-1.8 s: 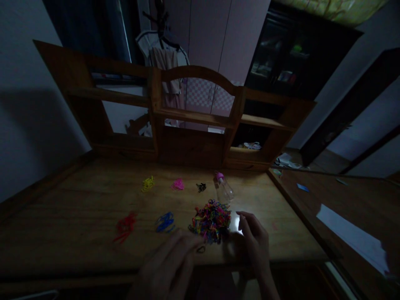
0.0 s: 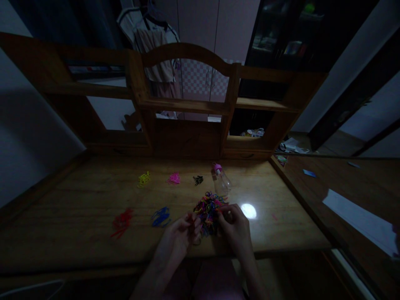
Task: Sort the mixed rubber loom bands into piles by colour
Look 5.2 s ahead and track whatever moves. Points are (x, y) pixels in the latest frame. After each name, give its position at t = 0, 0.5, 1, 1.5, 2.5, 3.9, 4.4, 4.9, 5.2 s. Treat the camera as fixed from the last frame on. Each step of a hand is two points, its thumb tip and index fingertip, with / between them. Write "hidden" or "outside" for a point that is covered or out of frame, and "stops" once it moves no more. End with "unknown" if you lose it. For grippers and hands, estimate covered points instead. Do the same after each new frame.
bunch of red loom bands: (191, 223) (202, 222) (213, 221) (214, 220) (212, 226) (189, 226) (172, 227) (172, 227) (153, 250)
yellow loom band: hidden hidden hidden hidden (215, 216) (193, 219) (175, 219) (176, 216) (160, 186)
left hand: (193, 224)/(192, 221) (211, 214)/(216, 206) (208, 218)/(222, 209) (218, 231)/(231, 209) (212, 217)/(227, 207) (188, 214)/(197, 198) (172, 228)/(181, 209) (166, 223)/(174, 198) (154, 243)/(165, 218)
right hand: (220, 211)/(220, 213) (227, 208)/(224, 208) (226, 214)/(223, 213) (229, 222)/(225, 215) (230, 219)/(224, 210) (206, 191)/(205, 192) (183, 207)/(180, 206) (181, 214)/(180, 214) (162, 185)/(163, 185)

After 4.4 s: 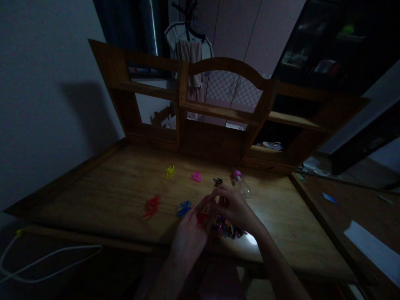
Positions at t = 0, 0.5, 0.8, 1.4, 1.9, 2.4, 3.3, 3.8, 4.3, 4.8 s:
bunch of red loom bands: (202, 219) (201, 219) (185, 236) (130, 208) hidden hidden hidden hidden hidden hidden
yellow loom band: (205, 212) (205, 210) (188, 180) hidden hidden hidden hidden hidden hidden hidden
pink loom band: hidden hidden hidden hidden hidden hidden hidden (222, 205) (228, 206) (229, 210)
left hand: (200, 220)/(212, 205) (196, 214)/(204, 193) (185, 230)/(196, 209) (123, 202)/(132, 194) (138, 193)/(151, 185) (216, 210)/(222, 208) (221, 206)/(220, 207) (222, 206)/(224, 204) (230, 207)/(228, 206) (229, 205)/(226, 209)
right hand: (212, 204)/(209, 202) (209, 209)/(208, 209) (190, 180)/(191, 180) (196, 180)/(194, 180) (265, 203)/(262, 201) (265, 216)/(262, 214) stops

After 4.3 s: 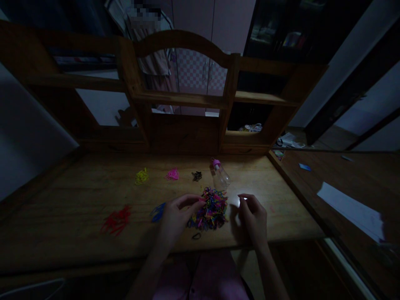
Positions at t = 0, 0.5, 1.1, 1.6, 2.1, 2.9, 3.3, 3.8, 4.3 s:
pink loom band: (202, 201) (201, 206) (197, 205) hidden hidden (163, 177) (172, 175) hidden hidden
left hand: (204, 202)/(203, 201) (199, 201)/(198, 205) (196, 200)/(196, 202) (182, 202)/(179, 203) (113, 219)/(113, 217) (162, 179)/(162, 179) (173, 176)/(174, 176) (192, 222)/(196, 222) (185, 222)/(188, 224)
right hand: (243, 200)/(240, 198) (242, 201)/(239, 199) (242, 200)/(240, 199) (242, 200)/(240, 199) (240, 200)/(239, 199) (241, 201)/(239, 199) (241, 201)/(238, 199) (220, 199)/(216, 198) (221, 194)/(220, 195)

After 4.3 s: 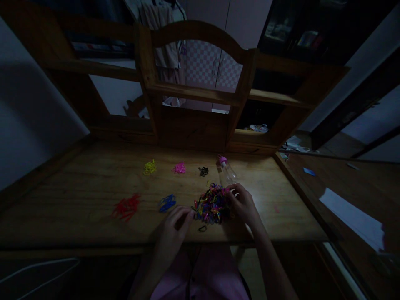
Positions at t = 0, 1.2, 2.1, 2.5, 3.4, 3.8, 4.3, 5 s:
black loom band: (202, 228) (202, 228) (202, 228) (203, 229) (204, 170) hidden hidden hidden
pink loom band: (227, 191) (214, 203) (224, 196) (198, 169) hidden hidden hidden hidden
left hand: (193, 214)/(195, 216) (207, 205)/(210, 204) (203, 173)/(205, 173) (201, 230)/(203, 227) (204, 172)/(205, 174) (197, 188)/(198, 191) (203, 219)/(207, 224) (201, 217)/(205, 222)
right hand: (228, 191)/(227, 192) (216, 206)/(213, 193) (226, 196)/(225, 197) (197, 168)/(198, 170) (219, 171)/(216, 172) (239, 188)/(235, 187) (219, 182)/(212, 183) (232, 189)/(223, 189)

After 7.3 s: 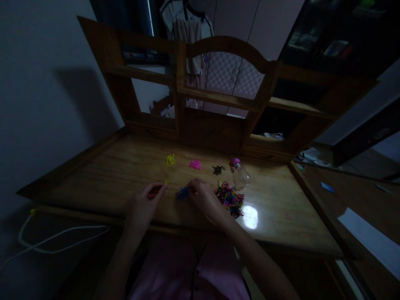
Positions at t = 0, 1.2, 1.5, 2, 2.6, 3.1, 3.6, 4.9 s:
blue loom band: hidden hidden hidden hidden (210, 209) (182, 193) (183, 192) hidden
left hand: (166, 187)/(164, 188) (208, 212)/(212, 212) (211, 212)/(211, 210) (213, 210)/(214, 209) (208, 210)/(209, 212) (182, 194)/(179, 195) (184, 194)/(182, 192) (217, 169)/(222, 164)
right hand: (194, 192)/(186, 190) (244, 220)/(238, 216) (228, 223)/(226, 221) (230, 223)/(227, 220) (238, 224)/(234, 222) (238, 223)/(233, 220) (238, 220)/(233, 218) (244, 225)/(239, 222)

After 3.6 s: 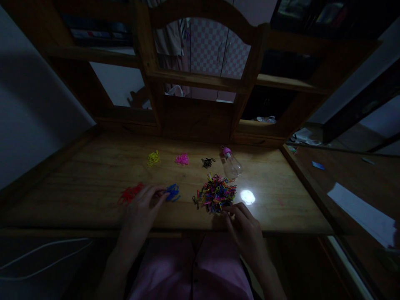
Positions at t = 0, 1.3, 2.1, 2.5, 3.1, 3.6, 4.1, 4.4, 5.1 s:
pink loom band: hidden hidden hidden hidden hidden (222, 204) (215, 207) (208, 205) (178, 157)
black loom band: hidden hidden hidden hidden hidden hidden (219, 205) (213, 203) (210, 161)
left hand: (169, 195)/(167, 192) (205, 162)/(210, 156) (197, 209)/(200, 210) (198, 213)/(199, 215) (208, 207)/(210, 203) (220, 206)/(220, 205) (214, 206)/(213, 206) (207, 202)/(207, 204) (183, 156)/(182, 157)
right hand: (229, 216)/(224, 214) (235, 221)/(230, 218) (227, 215)/(226, 209) (228, 213)/(226, 209) (230, 206)/(230, 205) (225, 210)/(225, 209) (225, 211)/(219, 205) (220, 204)/(217, 202) (212, 163)/(209, 162)

